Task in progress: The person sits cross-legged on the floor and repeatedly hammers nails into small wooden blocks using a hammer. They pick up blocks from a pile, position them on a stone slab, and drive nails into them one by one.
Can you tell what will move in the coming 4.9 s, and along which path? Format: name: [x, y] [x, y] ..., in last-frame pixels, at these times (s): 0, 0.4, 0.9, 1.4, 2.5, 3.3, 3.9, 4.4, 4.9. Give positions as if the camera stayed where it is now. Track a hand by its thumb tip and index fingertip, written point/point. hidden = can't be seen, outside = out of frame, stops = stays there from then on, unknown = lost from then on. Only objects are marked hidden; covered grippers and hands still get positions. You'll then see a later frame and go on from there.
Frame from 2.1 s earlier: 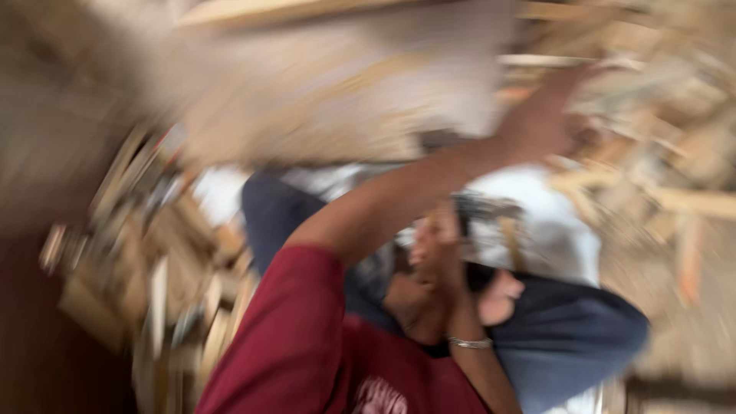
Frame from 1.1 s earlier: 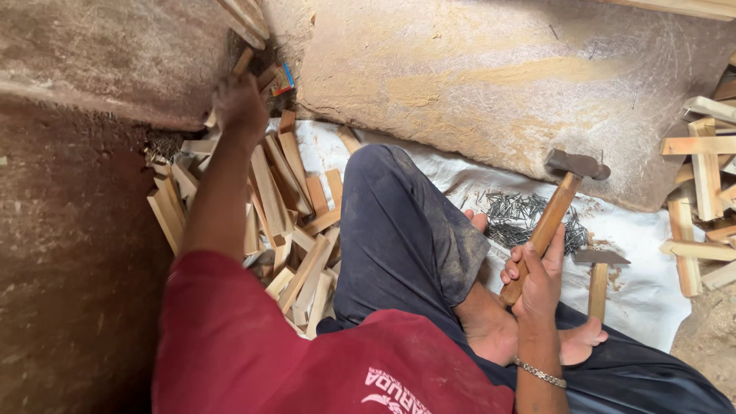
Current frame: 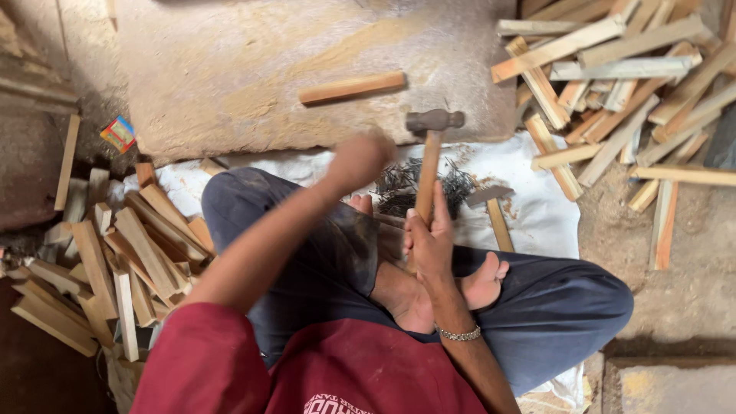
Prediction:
ball-peen hammer with wooden handle: [428, 175] [425, 114] [439, 177] [437, 176] [437, 167] [454, 77] [429, 169] [430, 166] [431, 175]
reddish-brown wooden block: [352, 87] [352, 87] [352, 87] [352, 87] [335, 92] [335, 88] [334, 89] [364, 53] [331, 88]
left hand: [384, 154]/[386, 154] [409, 197]/[410, 192] [405, 182]/[400, 179] [378, 127]/[378, 125] [389, 74]/[392, 68] [376, 81]/[363, 27] [385, 81]/[380, 38] [326, 23]/[312, 16] [385, 154]/[391, 146]
right hand: [410, 213]/[437, 181] [411, 165]/[432, 127] [423, 215]/[447, 181] [421, 211]/[444, 179] [421, 218]/[444, 186] [431, 160]/[461, 124] [417, 212]/[438, 179] stops

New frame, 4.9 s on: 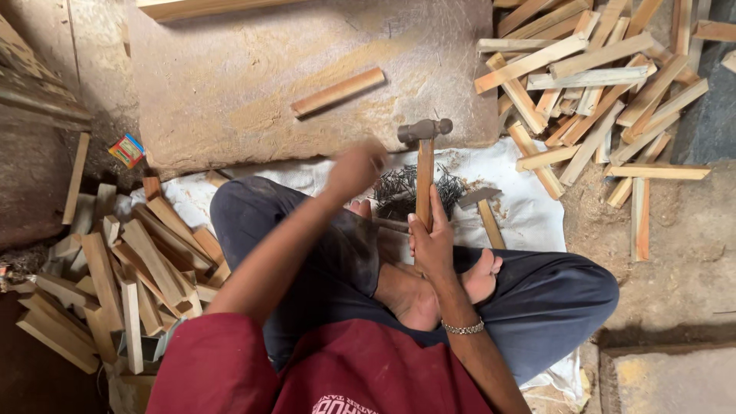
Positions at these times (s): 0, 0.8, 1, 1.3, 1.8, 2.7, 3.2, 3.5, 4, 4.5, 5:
ball-peen hammer with wooden handle: [424, 181] [418, 152] [423, 181] [423, 183] [421, 183] [419, 182] [421, 181] [420, 180] [417, 182] [417, 180] [424, 184]
reddish-brown wooden block: [337, 92] [337, 92] [337, 92] [337, 92] [325, 106] stops
left hand: [380, 163]/[386, 156] [402, 198]/[400, 195] [398, 196]/[402, 189] [371, 158]/[370, 162] [357, 95]/[363, 89] [396, 212]/[394, 200] [402, 213]/[396, 204] [400, 207]/[399, 206] [394, 194]/[394, 188] [368, 167]/[366, 163] [357, 90]/[365, 87]
right hand: [410, 218]/[432, 186] [412, 193]/[427, 158] [412, 219]/[434, 186] [412, 219]/[433, 188] [410, 220]/[430, 189] [407, 217]/[426, 186] [409, 216]/[430, 186] [411, 215]/[432, 185] [404, 214]/[424, 184] [406, 219]/[425, 189] [412, 221]/[431, 190]

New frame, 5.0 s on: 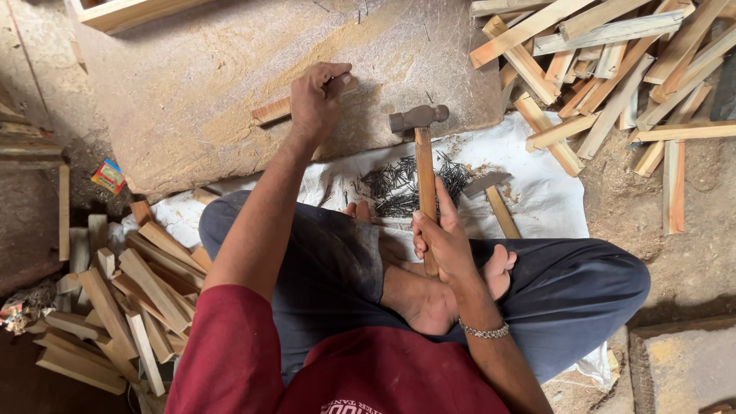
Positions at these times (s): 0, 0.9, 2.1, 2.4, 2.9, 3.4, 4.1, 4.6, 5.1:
ball-peen hammer with wooden handle: [425, 173] [404, 107] [417, 180] [406, 183] [405, 185] [423, 165] [427, 171] [419, 174] [418, 179]
reddish-brown wooden block: [301, 101] [304, 103] [299, 101] [305, 93] [633, 0] hidden hidden hidden outside
pale wooden block: [64, 213] [64, 213] [64, 213] [64, 213] [64, 213] [64, 213] [67, 204] [165, 143] [327, 93]
left hand: [340, 75]/[349, 70] [362, 80]/[341, 39] [344, 71]/[330, 31] [291, 94]/[291, 62] [558, 36]/outside [128, 171]/[120, 159] [81, 217]/[70, 218] [175, 164]/[186, 168] [311, 99]/[312, 90]
right hand: [416, 216]/[435, 177] [403, 170]/[419, 129] [408, 225]/[430, 184] [395, 221]/[416, 182] [396, 215]/[410, 181] [416, 200]/[415, 183] [420, 206]/[418, 190] [412, 209]/[410, 193] [409, 214]/[404, 196]

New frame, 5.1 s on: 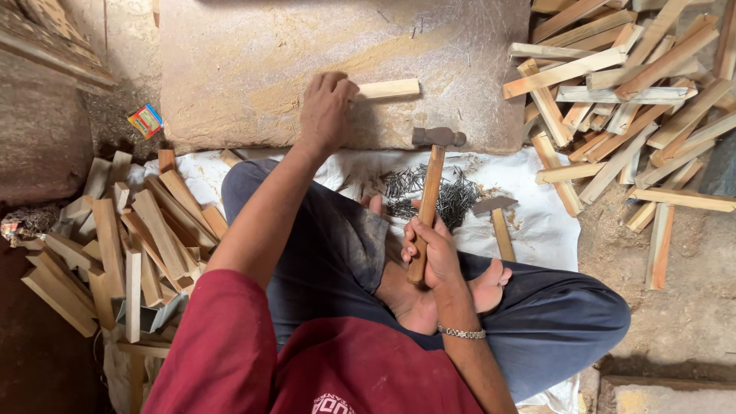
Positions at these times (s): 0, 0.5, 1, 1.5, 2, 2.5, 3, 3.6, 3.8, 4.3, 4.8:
ball-peen hammer with wooden handle: [431, 190] [447, 153] [453, 160] [449, 183] [446, 186] [444, 190] [447, 190] [450, 190] [450, 189] [438, 125] [448, 109]
pale wooden block: [370, 92] [364, 92] [364, 92] [364, 92] [364, 92] [357, 97] [353, 99] [357, 98] stops
left hand: [349, 98]/[352, 90] [418, 203]/[420, 196] [417, 207]/[414, 204] [408, 184]/[416, 180] [389, 111]/[391, 116] [392, 84]/[402, 79] [393, 88]/[401, 85] [406, 91]/[411, 86] [409, 93]/[414, 88] [413, 97]/[403, 51] [395, 95]/[391, 46]
right hand: [416, 219]/[414, 204] [421, 188]/[434, 180] [433, 193]/[441, 191] [429, 209]/[431, 193] [426, 214]/[429, 195] [424, 220]/[426, 201] [425, 221]/[427, 203] [427, 221]/[435, 202] [425, 218]/[434, 207] [426, 168]/[452, 143] [433, 157]/[462, 128]

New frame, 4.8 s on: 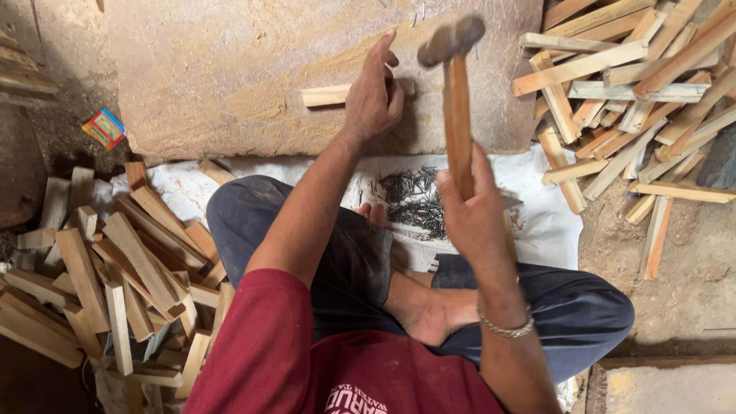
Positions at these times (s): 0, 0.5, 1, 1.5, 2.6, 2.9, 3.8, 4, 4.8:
ball-peen hammer with wooden handle: [458, 115] [442, 129] [437, 185] [438, 187] [432, 190] [430, 189] [437, 165] [438, 181] [437, 184]
pale wooden block: [357, 93] [356, 93] [351, 87] [340, 93] [340, 88] [340, 88] [340, 88] [333, 91] [327, 97]
left hand: [390, 85]/[387, 32] [398, 75]/[393, 41] [381, 89]/[403, 57] [325, 74]/[287, 60] [391, 205]/[394, 192] [399, 196]/[398, 185] [377, 122]/[383, 119] [375, 78]/[379, 72] [382, 81]/[387, 77]
right hand: [442, 169]/[472, 134] [432, 179]/[453, 148] [418, 216]/[422, 213] [426, 213]/[425, 203] [417, 216]/[418, 195] [414, 214]/[415, 209] [417, 201]/[427, 180] [419, 215]/[423, 200] [418, 218]/[423, 197]

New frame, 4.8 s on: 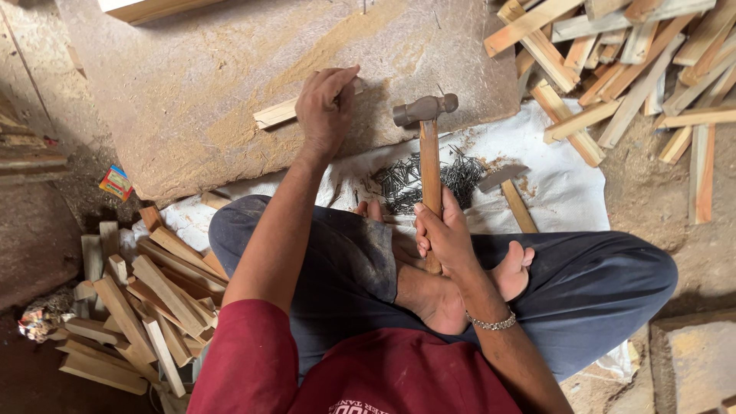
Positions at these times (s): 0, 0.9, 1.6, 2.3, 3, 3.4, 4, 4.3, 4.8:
ball-peen hammer with wooden handle: [430, 167] [416, 81] [395, 109] [417, 181] [429, 172] [432, 168] [428, 170] [426, 176] [424, 177]
pale wooden block: [305, 105] [316, 101] [318, 99] [306, 87] hidden hidden hidden hidden hidden
orange-streaked wooden block: hidden hidden hidden hidden hidden [77, 279] [104, 160] [322, 102] [323, 88]
left hand: [352, 75]/[356, 70] [354, 77]/[321, 36] [345, 76]/[328, 41] [299, 104]/[285, 61] [429, 114]/[418, 109] [110, 262]/[75, 249] [76, 206]/[26, 192] [295, 108]/[298, 111] [303, 110]/[295, 105]
right hand: [417, 206]/[420, 182] [410, 155]/[438, 105] [398, 160]/[420, 120] [407, 213]/[407, 196] [422, 195]/[419, 194] [427, 196]/[422, 177] [421, 200]/[418, 178] [417, 204]/[413, 182] [416, 204]/[411, 184]

